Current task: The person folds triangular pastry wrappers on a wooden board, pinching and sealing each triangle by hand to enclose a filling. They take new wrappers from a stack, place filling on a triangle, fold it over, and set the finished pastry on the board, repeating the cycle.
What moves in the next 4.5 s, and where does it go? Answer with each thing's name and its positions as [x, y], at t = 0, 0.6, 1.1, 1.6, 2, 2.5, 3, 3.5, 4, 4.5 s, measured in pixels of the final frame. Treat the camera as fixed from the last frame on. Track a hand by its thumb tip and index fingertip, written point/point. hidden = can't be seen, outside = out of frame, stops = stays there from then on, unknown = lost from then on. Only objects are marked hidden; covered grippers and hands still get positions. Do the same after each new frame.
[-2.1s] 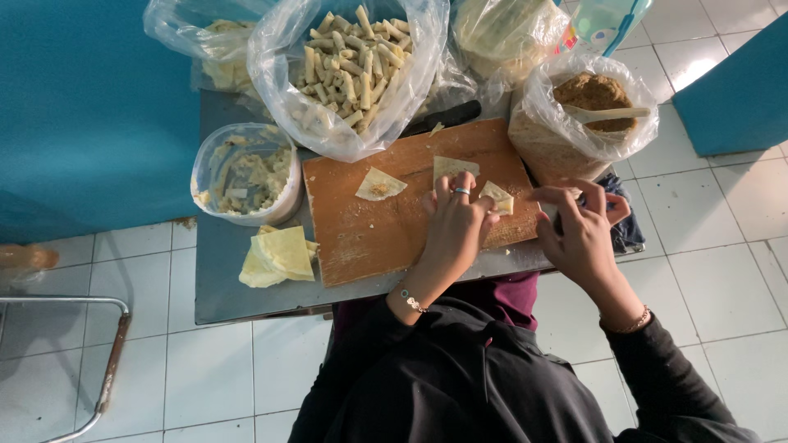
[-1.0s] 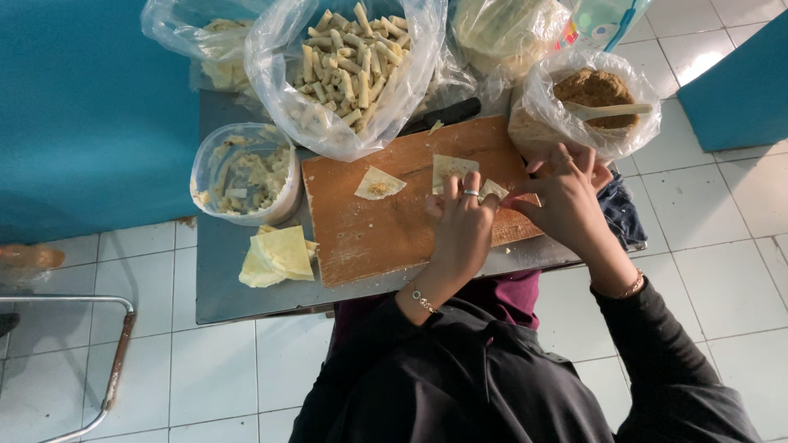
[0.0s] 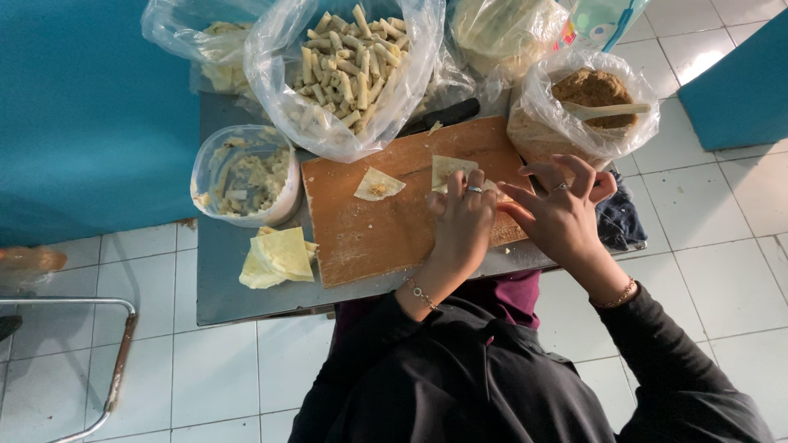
triangular pastry wrapper with filling: [491, 188] [487, 186] [486, 187] [483, 185] [475, 194] [502, 158] hidden hidden hidden hidden
triangular pastry wrapper with filling: [451, 170] [451, 170] [451, 170] [451, 170] [451, 170] [451, 170] [451, 170] [451, 170] [452, 175] [455, 200]
left hand: [486, 206]/[485, 201] [479, 214]/[483, 189] [474, 207]/[480, 182] [471, 208]/[479, 178] [464, 212]/[464, 183] [385, 219]/[384, 201] [385, 203]/[377, 193] [438, 185]/[426, 186] [441, 183]/[435, 179] [444, 202]/[437, 199]
right hand: [506, 209]/[504, 194] [504, 202]/[498, 195] [514, 201]/[493, 187] [508, 198]/[489, 178] [488, 206]/[481, 190] [504, 166]/[512, 157] [400, 107]/[408, 59] [483, 166]/[490, 157] [468, 168]/[481, 163] [468, 199]/[478, 196]

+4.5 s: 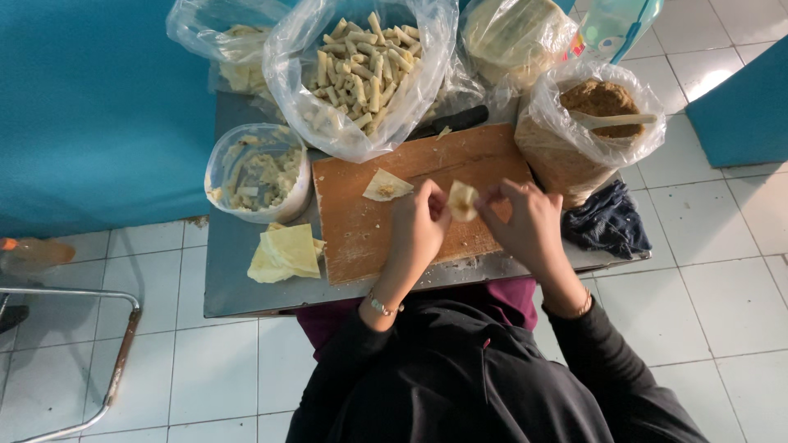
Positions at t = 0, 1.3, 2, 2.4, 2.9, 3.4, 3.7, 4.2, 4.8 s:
left hand: [449, 206]/[441, 202] [455, 221]/[454, 203] [461, 230]/[471, 208] [468, 234]/[463, 223] [466, 225]/[461, 219] [459, 224]/[460, 215] [465, 229]/[463, 219] [465, 219]/[457, 213] [452, 222]/[462, 201]
right hand: [476, 203]/[488, 200] [477, 226]/[499, 201] [478, 232]/[495, 205] [478, 242]/[487, 208] [478, 224]/[485, 205] [476, 224]/[479, 212] [478, 231]/[476, 214] [470, 226]/[471, 213] [469, 224]/[470, 211]

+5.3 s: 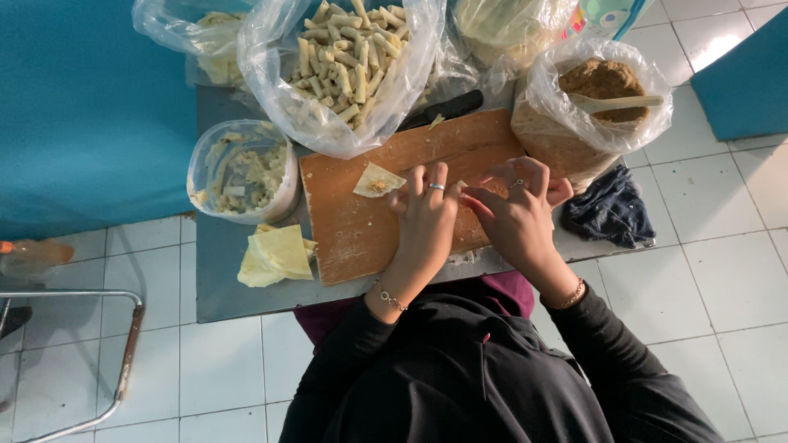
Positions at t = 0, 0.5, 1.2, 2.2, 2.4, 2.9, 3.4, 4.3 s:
triangular pastry wrapper with filling: [459, 188] [457, 185] [442, 180] hidden hidden hidden hidden hidden
triangular pastry wrapper with filling: [377, 181] [377, 181] [377, 181] [377, 181] [382, 173] [384, 173] [393, 193] [414, 216]
left hand: [454, 196]/[453, 185] [448, 202]/[451, 185] [385, 217]/[392, 192] [365, 183]/[357, 177] [367, 181]/[362, 179] [374, 178]/[367, 176] [386, 196]/[382, 184] [410, 219]/[406, 201]
right hand: [468, 202]/[466, 190] [475, 203]/[460, 186] [453, 190]/[447, 179] [412, 175]/[421, 164] [411, 174]/[416, 166] [406, 168]/[413, 163] [423, 184]/[425, 168] [440, 223]/[443, 193]

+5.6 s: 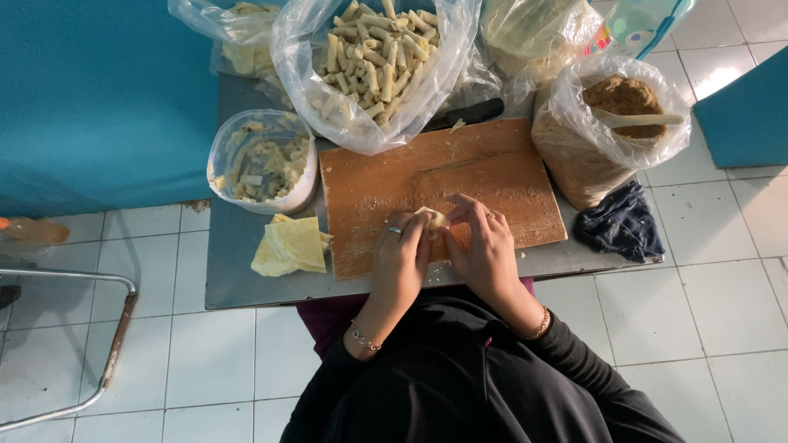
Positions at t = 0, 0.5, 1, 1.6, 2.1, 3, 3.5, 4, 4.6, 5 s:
left hand: [427, 230]/[427, 213] [425, 228]/[429, 214] [425, 228]/[425, 219] [424, 241]/[426, 230] [424, 237]/[425, 228] [433, 239]/[429, 231] [428, 234]/[423, 222] [430, 240]/[424, 229] stops
right hand: [447, 232]/[452, 196] [441, 232]/[449, 196] [443, 232]/[445, 195] [441, 242]/[429, 191] [444, 238]/[426, 194] [438, 239]/[426, 189] [432, 240]/[436, 216] [439, 235]/[438, 218] [437, 239]/[436, 228] [436, 235]/[437, 224]

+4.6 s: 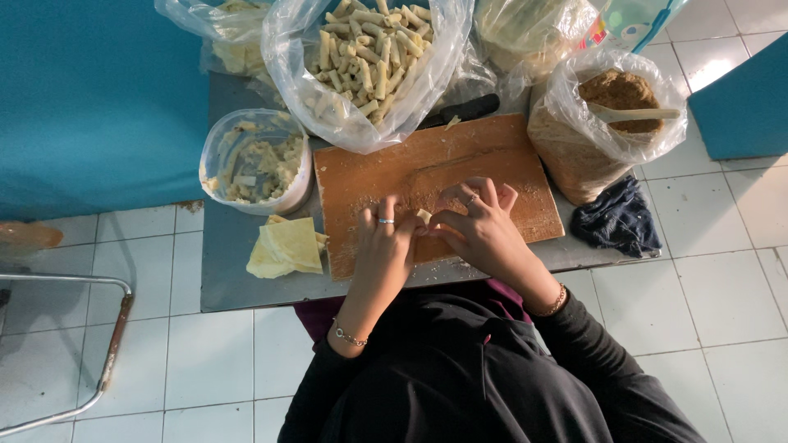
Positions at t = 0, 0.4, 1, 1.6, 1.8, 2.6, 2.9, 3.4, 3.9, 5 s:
thin bunch of pale yellow wrappers: [292, 245] [292, 245] [292, 245] [292, 245] [292, 245] hidden hidden [298, 239] [299, 237] [405, 222]
left hand: [414, 237]/[417, 222] [424, 231]/[421, 226] [421, 230]/[416, 221] [420, 230]/[418, 216] [417, 231]/[417, 219] [410, 223]/[414, 204] [351, 224]/[344, 214] [286, 236]/[263, 231] [289, 227]/[273, 221] [412, 236]/[403, 209]
right hand: [434, 235]/[433, 224] [432, 231]/[434, 220] [433, 236]/[428, 230] [434, 230]/[430, 224] [436, 227]/[428, 222] [439, 227]/[420, 209] [422, 224]/[415, 206] [402, 224]/[399, 221] [431, 212]/[428, 152] [422, 237]/[420, 222]

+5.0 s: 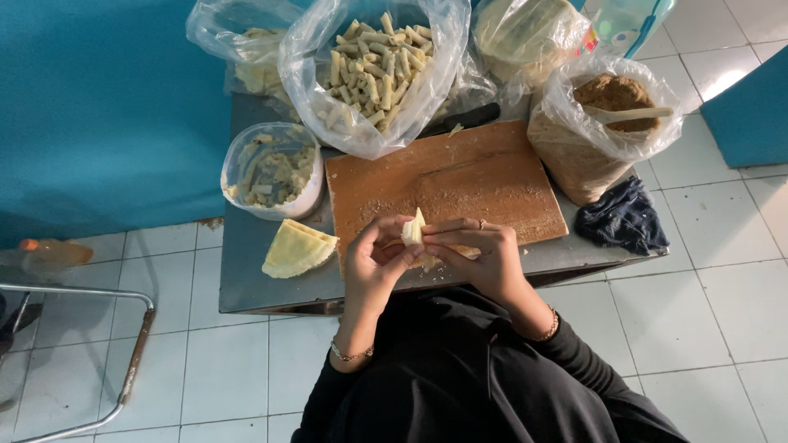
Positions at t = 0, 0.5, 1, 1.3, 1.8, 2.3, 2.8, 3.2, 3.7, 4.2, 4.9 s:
thin bunch of pale yellow wrappers: [414, 234] [418, 238] [411, 226] [411, 220] [419, 234] [423, 234] [431, 247] [430, 242] [437, 260] [444, 267] [420, 246]
single triangular pastry wrapper: hidden [445, 219] [529, 165] [506, 210] [520, 210] [520, 210] [520, 210] [520, 210] [520, 210] [520, 210] hidden
single triangular pastry wrapper: hidden hidden hidden hidden hidden hidden hidden [466, 216] [447, 229] [460, 224] [479, 210]
left hand: [421, 248]/[411, 222] [414, 244]/[405, 213] [403, 235]/[391, 205] [407, 234]/[392, 207] [426, 244]/[415, 215] [418, 246]/[410, 227] [426, 256]/[421, 242] [417, 258]/[406, 246] [421, 245]/[414, 215] [444, 255]/[429, 225] [413, 244]/[403, 233]
right hand: [430, 248]/[429, 234] [461, 217]/[457, 217] [538, 184]/[538, 177] [518, 228]/[518, 217] [431, 250]/[435, 232] [446, 234]/[440, 231] [448, 237]/[447, 231] [492, 209]/[486, 205] [467, 227]/[463, 223] [480, 215]/[477, 213] [494, 205]/[499, 198]

